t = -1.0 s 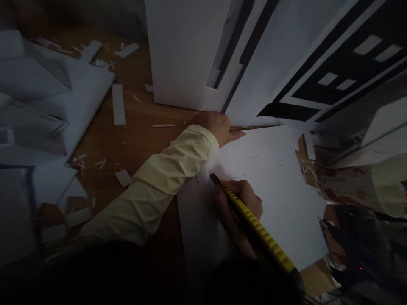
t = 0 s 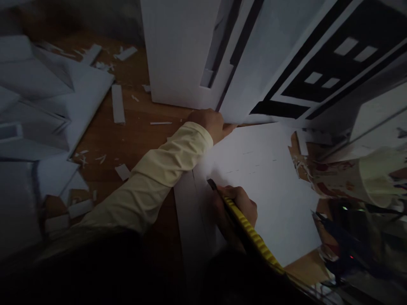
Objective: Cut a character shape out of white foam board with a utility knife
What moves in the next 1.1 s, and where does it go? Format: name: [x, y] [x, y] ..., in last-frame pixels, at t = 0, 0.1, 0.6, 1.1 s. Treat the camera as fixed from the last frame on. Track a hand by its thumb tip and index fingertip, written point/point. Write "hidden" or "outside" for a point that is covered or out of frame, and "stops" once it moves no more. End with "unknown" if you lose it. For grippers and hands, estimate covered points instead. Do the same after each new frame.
yellow and black utility knife: [248, 231] [248, 232] [245, 234] [244, 239]
white foam board sheet with score lines: [249, 185] [249, 185] [249, 190] [248, 193]
right hand: [215, 193]/[217, 197] [215, 196]/[217, 198] [219, 201]/[221, 204] [218, 211]/[222, 213]

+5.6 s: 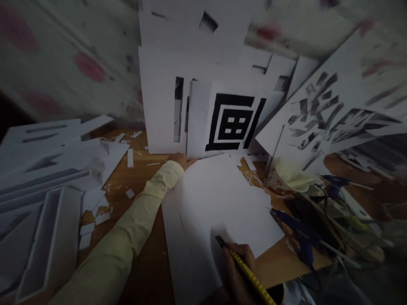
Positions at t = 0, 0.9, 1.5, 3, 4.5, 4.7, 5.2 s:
yellow and black utility knife: [248, 273] [237, 257] [253, 246] [203, 203] [200, 202] [203, 203] [198, 199]
white foam board sheet with score lines: [214, 216] [210, 208] [210, 207] [221, 199] stops
left hand: [198, 159]/[187, 165] [190, 159]/[180, 165] [189, 166]/[180, 167] [198, 159]/[188, 165] stops
right hand: [225, 248]/[225, 251] [220, 235]/[217, 238] [224, 227]/[222, 223] [184, 189]/[185, 188] [183, 190]/[184, 191] [186, 189]/[188, 189] [182, 188]/[183, 186]

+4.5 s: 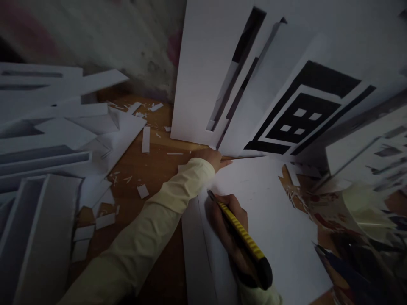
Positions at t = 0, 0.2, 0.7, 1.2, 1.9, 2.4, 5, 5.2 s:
yellow and black utility knife: [242, 235] [248, 240] [243, 234] [244, 233] [243, 236] [246, 235] [248, 194] [250, 206]
right hand: [214, 205]/[214, 206] [220, 206]/[221, 206] [215, 206]/[216, 201] [217, 205]/[218, 202] [213, 205]/[214, 204] [219, 203]/[218, 201] [220, 182]/[233, 196] [222, 190]/[234, 207]

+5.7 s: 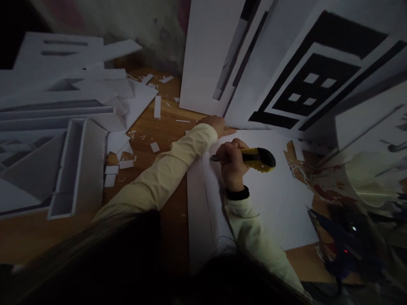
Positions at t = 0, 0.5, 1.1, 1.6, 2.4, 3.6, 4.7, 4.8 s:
yellow and black utility knife: [249, 157] [256, 148] [249, 152] [253, 153] [245, 157] [245, 141] [251, 161] [252, 162]
right hand: [226, 142]/[234, 158] [239, 132]/[243, 151] [229, 137]/[235, 155] [234, 136]/[240, 155] [226, 141]/[231, 157] [219, 138]/[233, 148] [224, 152]/[235, 166] [224, 152]/[235, 167]

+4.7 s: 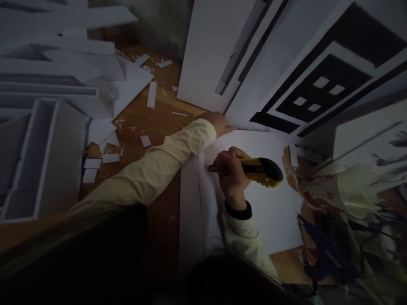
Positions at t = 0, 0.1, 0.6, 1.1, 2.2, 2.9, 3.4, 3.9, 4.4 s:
yellow and black utility knife: [251, 168] [252, 169] [253, 174] [255, 187] [239, 208] [247, 228] [254, 234] outside [331, 265]
white foam board sheet with score lines: [254, 197] [254, 197] [256, 201] [255, 204] [244, 200] [249, 207] [247, 202] outside hidden
left hand: [237, 128]/[221, 126] [237, 128]/[220, 126] [237, 129]/[221, 128] [237, 127]/[221, 127] [196, 147]/[186, 146] [214, 152]/[201, 155] [205, 147]/[197, 141] unknown
right hand: [222, 154]/[233, 171] [223, 155]/[233, 172] [223, 160]/[233, 178] [228, 166]/[236, 185] [231, 201]/[227, 191] [243, 222]/[233, 210] [250, 225]/[238, 212] outside/[370, 258] [299, 291]/[357, 258]

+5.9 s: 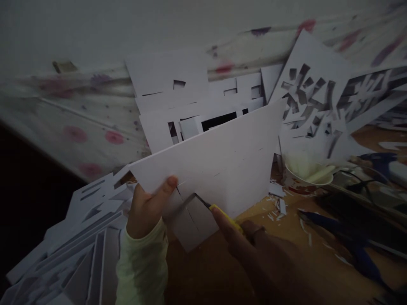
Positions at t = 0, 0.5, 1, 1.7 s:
left hand: [174, 175]/[168, 160] [175, 174]/[169, 161] [180, 170]/[169, 155] [177, 168]/[171, 156]

